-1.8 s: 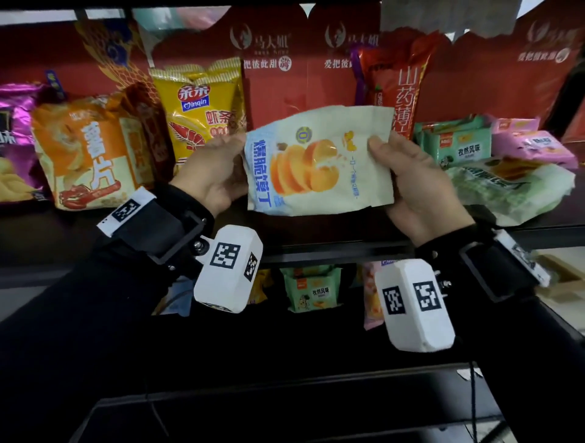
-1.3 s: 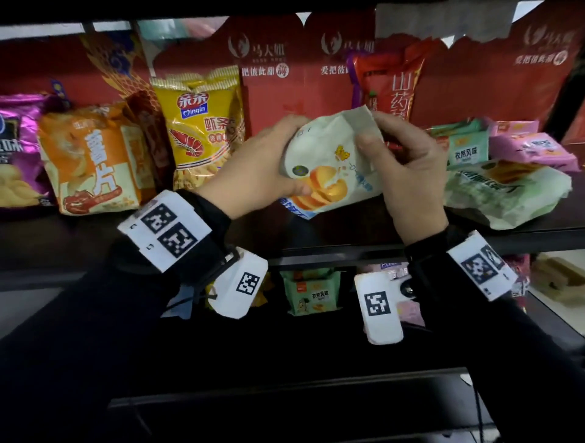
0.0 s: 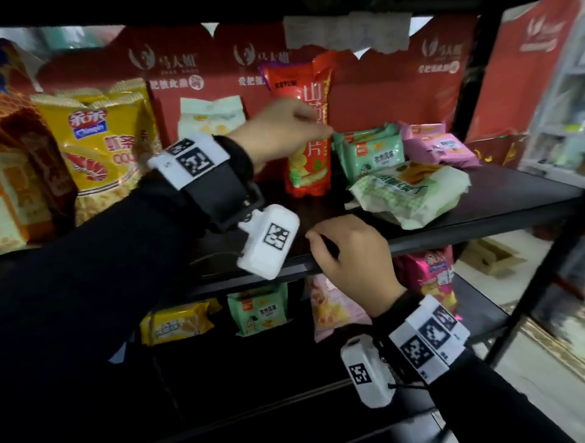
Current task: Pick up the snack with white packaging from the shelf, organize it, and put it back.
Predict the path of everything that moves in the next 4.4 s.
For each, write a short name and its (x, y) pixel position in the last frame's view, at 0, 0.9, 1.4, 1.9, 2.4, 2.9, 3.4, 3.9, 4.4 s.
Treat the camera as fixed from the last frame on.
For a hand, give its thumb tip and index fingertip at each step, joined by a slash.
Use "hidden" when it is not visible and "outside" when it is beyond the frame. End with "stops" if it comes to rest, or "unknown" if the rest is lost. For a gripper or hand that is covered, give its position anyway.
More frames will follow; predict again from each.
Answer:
white snack bag with green lettering: (411, 192) (321, 145) (217, 162) (226, 161) (235, 158) (236, 158) (231, 160) (228, 156) (228, 156)
yellow shrimp stick bag: (102, 146) (102, 146) (102, 146) (102, 146) (102, 146) (102, 146) (102, 146) (102, 146) (116, 153)
left hand: (333, 125)/(316, 113) (300, 157)/(309, 158) (221, 187)/(197, 173) (246, 167)/(211, 172) (251, 171)/(219, 171) (248, 167)/(217, 176) (245, 171)/(213, 179) (171, 155)/(128, 140) (139, 186)/(75, 177)
right hand: (314, 234)/(312, 240) (328, 233)/(322, 235) (307, 216)/(308, 226) (311, 221)/(308, 234) (311, 223)/(309, 234) (312, 224)/(308, 236) (310, 225)/(307, 237) (305, 225)/(301, 232) (216, 239)/(223, 241)

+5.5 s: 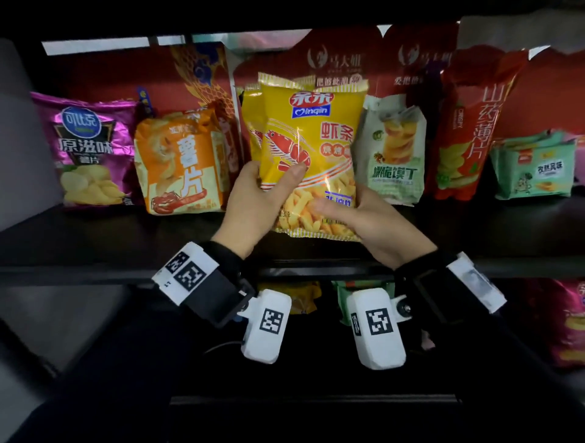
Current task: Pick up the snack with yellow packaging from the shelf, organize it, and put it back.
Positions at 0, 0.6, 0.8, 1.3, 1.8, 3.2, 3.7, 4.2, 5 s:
yellow shrimp stick bag: (311, 157) (307, 165) (310, 165) (304, 158) (308, 154) (301, 176) (306, 186) (323, 176) (283, 144)
left hand: (304, 164)/(288, 163) (301, 155)/(294, 155) (292, 119)/(290, 140) (284, 91)/(293, 114) (291, 102)/(296, 109) (294, 160)/(288, 173) (300, 221)/(290, 175) (269, 191)/(263, 128) (223, 136)/(236, 133)
right hand: (311, 196)/(311, 182) (322, 143)/(313, 148) (319, 147)/(317, 150) (313, 115)/(319, 117) (327, 97)/(326, 102) (313, 173)/(312, 173) (324, 205)/(326, 178) (356, 194)/(351, 176) (326, 150)/(337, 141)

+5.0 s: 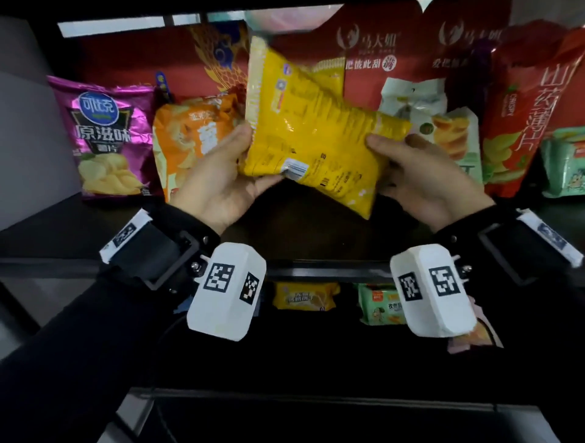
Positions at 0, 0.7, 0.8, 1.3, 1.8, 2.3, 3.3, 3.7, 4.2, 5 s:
yellow shrimp stick bag: (315, 132) (324, 158) (329, 152) (363, 124) (345, 119) (338, 144) (342, 150) (324, 152) (116, 208) (146, 204)
left hand: (250, 123)/(264, 120) (245, 157)/(246, 155) (247, 139)/(232, 118) (329, 161)/(334, 86) (351, 151)/(344, 141) (336, 119)/(338, 117) (335, 152)/(330, 145) (329, 181)/(297, 151) (121, 183)/(60, 186) (175, 201)/(145, 202)
right hand: (363, 140)/(372, 129) (367, 137)/(363, 135) (377, 132)/(370, 134) (431, 110)/(401, 116) (359, 147)/(358, 142) (344, 168)/(349, 154) (372, 114)/(349, 124) (362, 146)/(346, 156) (332, 204)/(336, 203) (329, 212)/(332, 207)

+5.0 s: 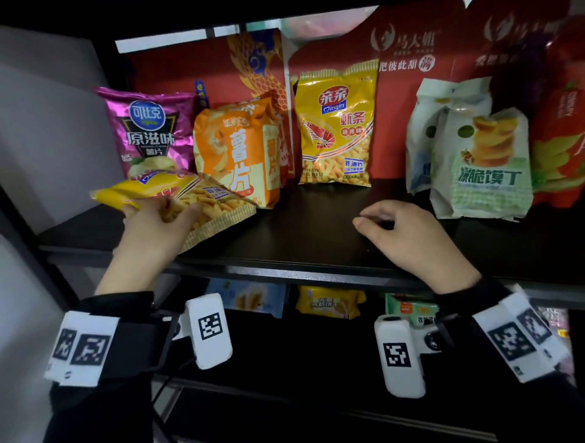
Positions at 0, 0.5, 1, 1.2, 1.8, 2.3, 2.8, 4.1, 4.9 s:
yellow shrimp stick bag: (178, 203) (160, 204) (160, 204) (160, 204) (160, 204) (160, 204) (160, 204) (180, 207) (338, 126)
yellow shrimp stick bag: (335, 125) (335, 125) (339, 123) (353, 108) (389, 156) (362, 153) (265, 90) (33, 161) (33, 161)
left hand: (204, 200)/(178, 201) (381, 130)/(334, 119) (354, 159)/(323, 161) (360, 145)/(324, 140) (352, 146)/(359, 134) (305, 98)/(329, 100) (279, 135)/(249, 118) (176, 208)/(111, 185) (341, 182)/(327, 154)
right hand: (353, 216)/(357, 212) (376, 226)/(376, 217) (380, 229)/(381, 219) (380, 224)/(388, 201) (393, 211)/(407, 176) (398, 197)/(388, 183) (321, 170)/(330, 159) (276, 226)/(278, 226) (355, 182)/(367, 164)

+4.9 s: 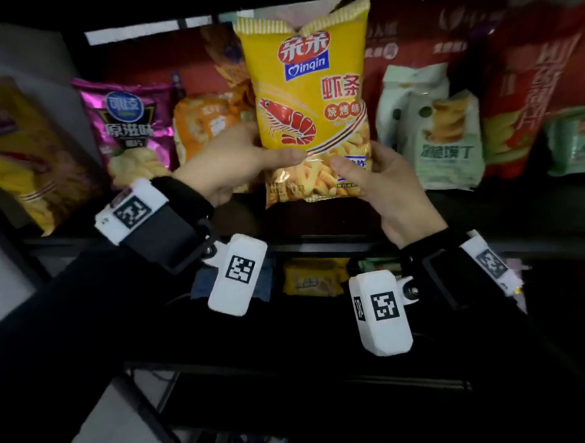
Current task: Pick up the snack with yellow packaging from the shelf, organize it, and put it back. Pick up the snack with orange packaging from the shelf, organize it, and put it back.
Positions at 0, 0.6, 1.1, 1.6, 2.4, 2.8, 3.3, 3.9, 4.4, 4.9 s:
yellow shrimp stick bag: (309, 108) (327, 101) (326, 110) (324, 113) (325, 112) (295, 104) stops
orange potato chip bag: (208, 126) (208, 126) (208, 126) (208, 126) (208, 126) (208, 126) (234, 142) (233, 143) (233, 122) (214, 93)
left hand: (313, 157)/(301, 135) (318, 124)/(303, 125) (334, 136)/(300, 133) (338, 127)/(298, 133) (333, 123)/(295, 114) (183, 130)/(166, 126) (227, 180)/(215, 173) (228, 174)/(228, 163) (221, 160)/(226, 142) (194, 93)/(211, 95)
right hand: (327, 159)/(338, 143) (388, 192)/(389, 185) (377, 206)/(378, 192) (374, 206)/(377, 191) (372, 207)/(373, 196) (316, 211)/(322, 203) (281, 204)/(279, 209) (234, 179)/(241, 171) (231, 167)/(258, 137) (215, 121)/(231, 104)

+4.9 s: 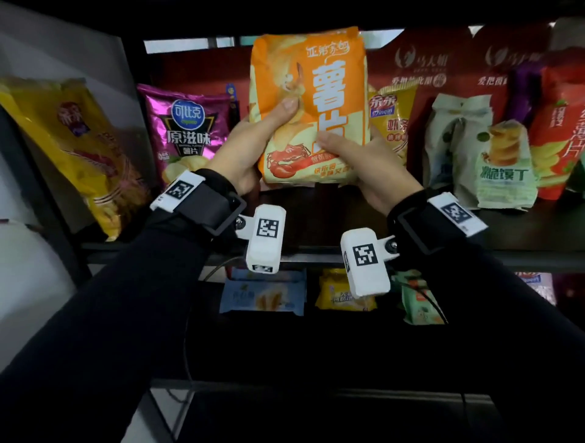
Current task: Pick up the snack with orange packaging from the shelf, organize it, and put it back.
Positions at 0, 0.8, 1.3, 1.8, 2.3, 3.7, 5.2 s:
orange potato chip bag: (310, 108) (303, 123) (292, 125) (307, 129) (303, 144) (310, 160) (310, 145)
left hand: (297, 107)/(301, 109) (283, 95)/(285, 98) (271, 97)/(267, 96) (241, 97)/(299, 133) (277, 163)/(260, 118) (260, 108)/(305, 135) (292, 177)/(271, 152)
right hand: (315, 133)/(325, 119) (311, 132)/(327, 108) (300, 128)/(313, 104) (316, 144)/(330, 105) (344, 124)/(326, 131) (318, 177)/(335, 139) (327, 187)/(336, 158)

